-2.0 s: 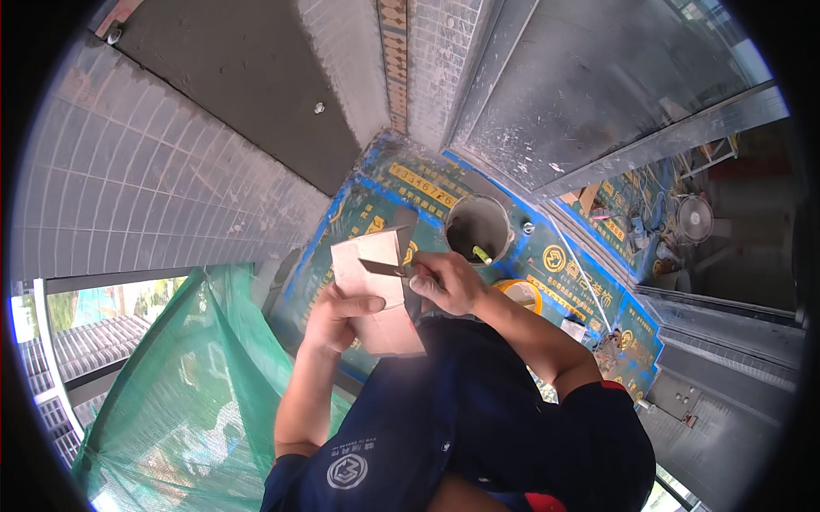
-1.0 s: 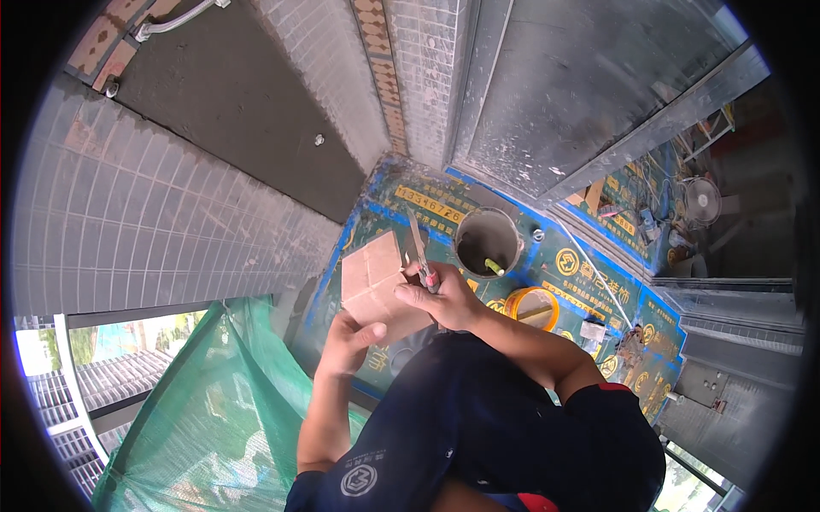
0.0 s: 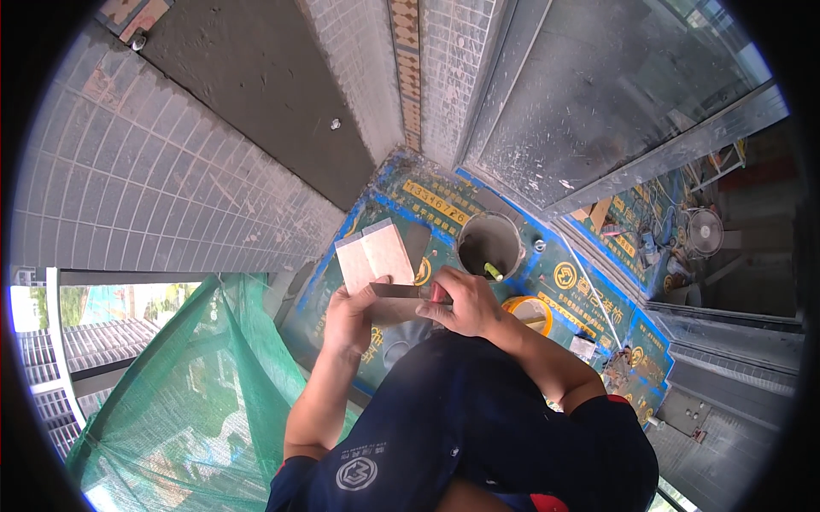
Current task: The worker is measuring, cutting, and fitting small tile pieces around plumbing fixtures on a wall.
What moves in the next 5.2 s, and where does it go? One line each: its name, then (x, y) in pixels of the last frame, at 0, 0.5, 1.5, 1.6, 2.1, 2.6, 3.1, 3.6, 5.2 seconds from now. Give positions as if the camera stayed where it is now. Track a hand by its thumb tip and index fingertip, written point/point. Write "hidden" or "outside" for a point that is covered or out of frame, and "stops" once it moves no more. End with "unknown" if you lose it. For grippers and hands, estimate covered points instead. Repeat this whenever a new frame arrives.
cardboard-covered tile strip: (381, 273) (383, 272) (388, 287) (383, 290) (361, 294) (315, 320) (358, 286) (363, 315) (355, 203)
red-handled knife: (414, 292) (426, 283) (415, 284) (416, 275) (433, 257) (457, 307) (448, 351) (477, 344) hidden
white marker pen: hidden hidden hidden hidden hidden hidden (465, 335) (465, 335) (361, 221)
left hand: (377, 285)/(379, 273) (381, 281)/(382, 268) (384, 299)/(386, 276) (378, 300)/(381, 277) (357, 308)/(361, 286) (305, 316)/(306, 308) (350, 280)/(354, 279) (360, 306)/(359, 311) (346, 208)/(356, 208)
right hand: (416, 310)/(439, 293) (426, 301)/(448, 290) (421, 298)/(433, 288) (420, 294)/(432, 284) (432, 265)/(443, 271) (453, 311)/(459, 316) (439, 349)/(437, 360) (468, 346)/(467, 358) (366, 229)/(365, 225)

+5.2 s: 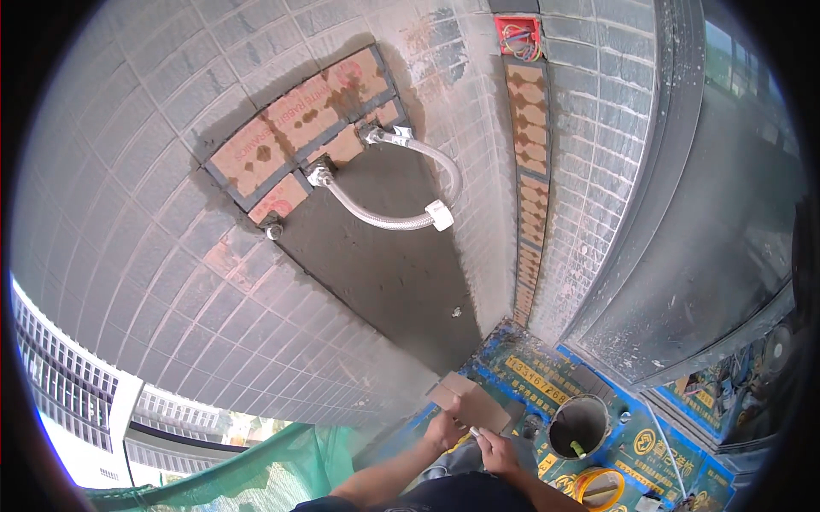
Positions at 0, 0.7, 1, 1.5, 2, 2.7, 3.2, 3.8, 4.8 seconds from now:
cardboard-covered tile strip: (469, 403) (480, 361) (465, 355) (485, 377) (505, 380) (482, 369) (504, 375) (500, 371) (419, 320)
white marker pen: (478, 435) (508, 387) (507, 374) (544, 348) (510, 340) (545, 296) (520, 304) (507, 303) (489, 344)
left hand: (461, 408)/(468, 405) (465, 361)/(472, 355) (469, 357)/(473, 363) (487, 355)/(474, 368) (508, 350)/(499, 343) (481, 336)/(478, 340) (492, 337)/(492, 349) (488, 335)/(483, 350) (364, 314)/(390, 299)
right hand: (480, 438)/(478, 432) (511, 396)/(515, 392) (512, 380)/(516, 379) (538, 345)/(536, 355) (520, 341)/(516, 333) (537, 295)/(533, 308) (527, 286)/(524, 287) (513, 288)/(510, 293) (471, 354)/(471, 346)

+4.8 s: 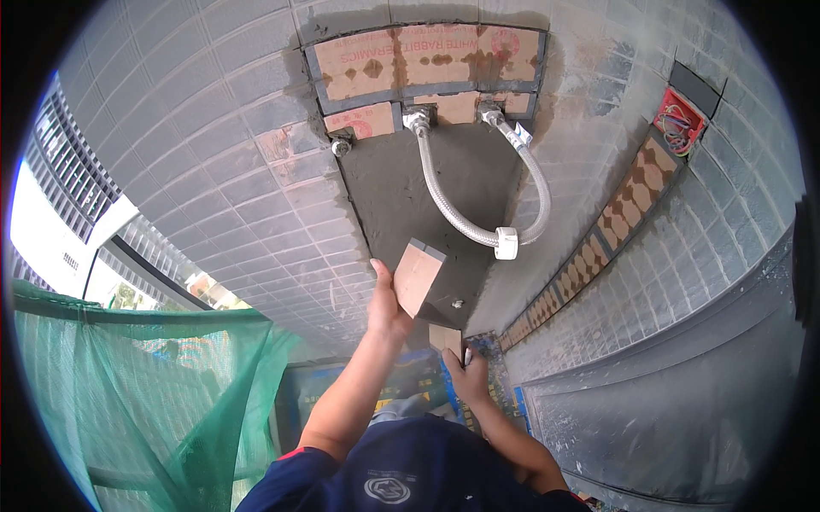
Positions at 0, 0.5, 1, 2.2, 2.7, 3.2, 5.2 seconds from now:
cardboard-covered tile strip: (424, 297) (449, 235) (437, 163) (442, 157) (443, 153) (435, 155) (429, 159)
white marker pen: (468, 357) (562, 267) (560, 161) (542, 155) (546, 152) (547, 154) (389, 228)
left hand: (381, 262)/(412, 262) (398, 245)/(402, 245) (384, 187)/(394, 188) (442, 194)/(433, 158) (431, 184)/(440, 148) (425, 184)/(442, 151) (393, 168)/(432, 144)
right hand: (447, 355)/(452, 347) (537, 254)/(536, 254) (526, 157)/(530, 161) (512, 150)/(514, 160) (514, 147)/(517, 146) (514, 146)/(537, 151) (365, 194)/(366, 188)

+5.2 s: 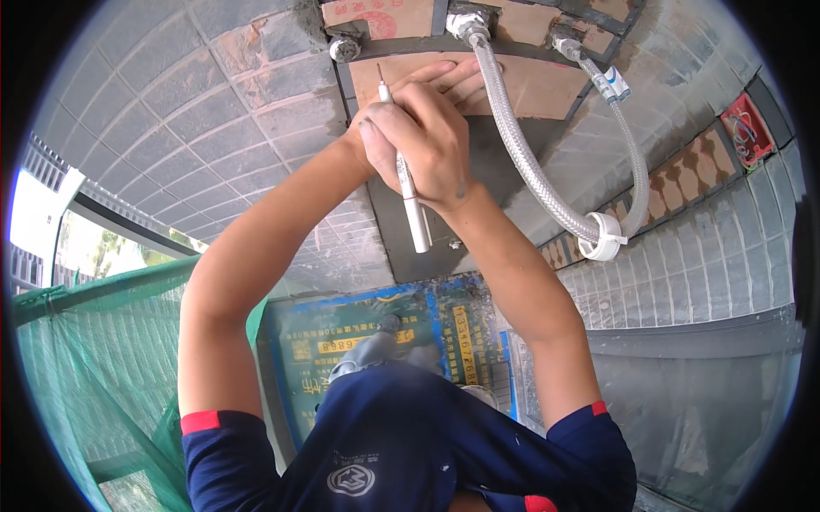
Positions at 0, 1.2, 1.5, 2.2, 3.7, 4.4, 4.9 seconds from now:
white marker pen: (405, 173) (405, 168) (402, 169) (400, 173) (442, 195) (511, 150) (505, 144)
left hand: (417, 89)/(476, 64) (436, 106)/(475, 74) (420, 88)/(470, 70) (427, 81)/(484, 61) (444, 127)/(479, 83) (441, 126)/(462, 82) (436, 120)/(462, 83)
right hand: (373, 123)/(375, 113) (370, 121)/(375, 116) (375, 124)/(378, 117) (366, 122)/(369, 113) (414, 137)/(425, 127) (483, 96)/(495, 87) (470, 86)/(483, 81)

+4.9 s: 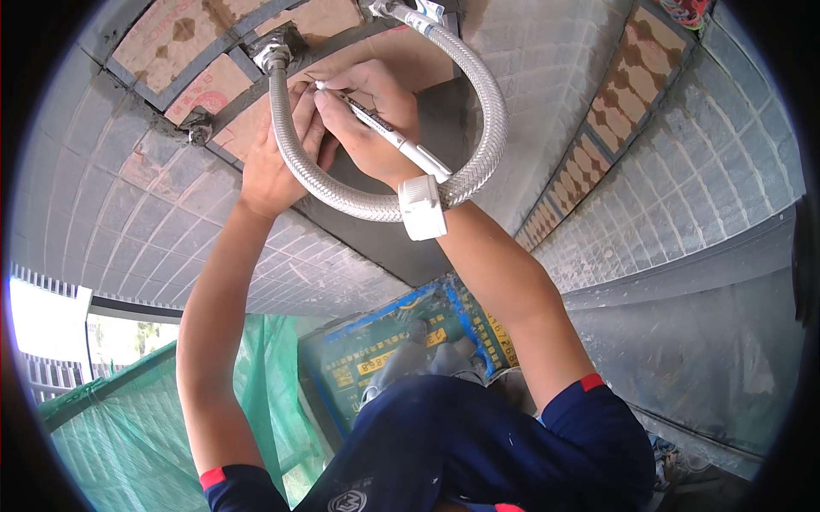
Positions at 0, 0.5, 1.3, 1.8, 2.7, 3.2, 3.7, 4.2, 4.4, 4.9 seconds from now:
white marker pen: (387, 133) (383, 133) (383, 132) (383, 134) (388, 132) (400, 131) (384, 136) (362, 120) (367, 123) (378, 133)
left hand: (328, 138)/(327, 96) (328, 140)/(326, 95) (329, 138)/(324, 96) (328, 140)/(324, 96) (330, 139)/(328, 96) (330, 140)/(334, 104) (328, 153)/(327, 110) (332, 154)/(328, 112) (330, 154)/(326, 112) (327, 155)/(320, 116)

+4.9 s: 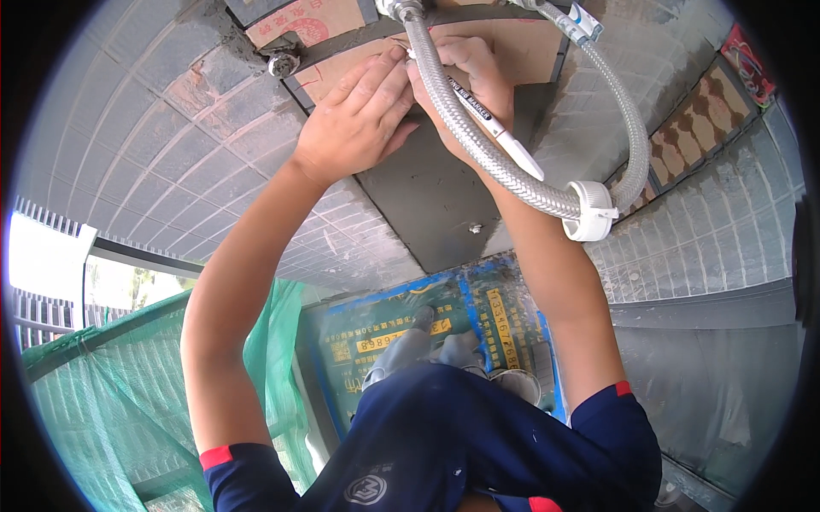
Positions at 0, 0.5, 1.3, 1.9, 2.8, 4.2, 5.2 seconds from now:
white marker pen: (480, 115) (486, 115) (488, 124) (574, 112) (559, 99) (547, 105) (557, 112)
left hand: (406, 123)/(411, 81) (400, 122)/(408, 73) (397, 125)/(404, 73) (389, 121)/(406, 66) (390, 122)/(406, 67) (382, 123)/(390, 66) (389, 127)/(391, 68)
right hand: (415, 70)/(431, 58) (424, 71)/(442, 63) (436, 71)/(453, 65) (522, 49)/(527, 45) (507, 48)/(517, 44) (524, 39)/(532, 50) (524, 45)/(533, 54)

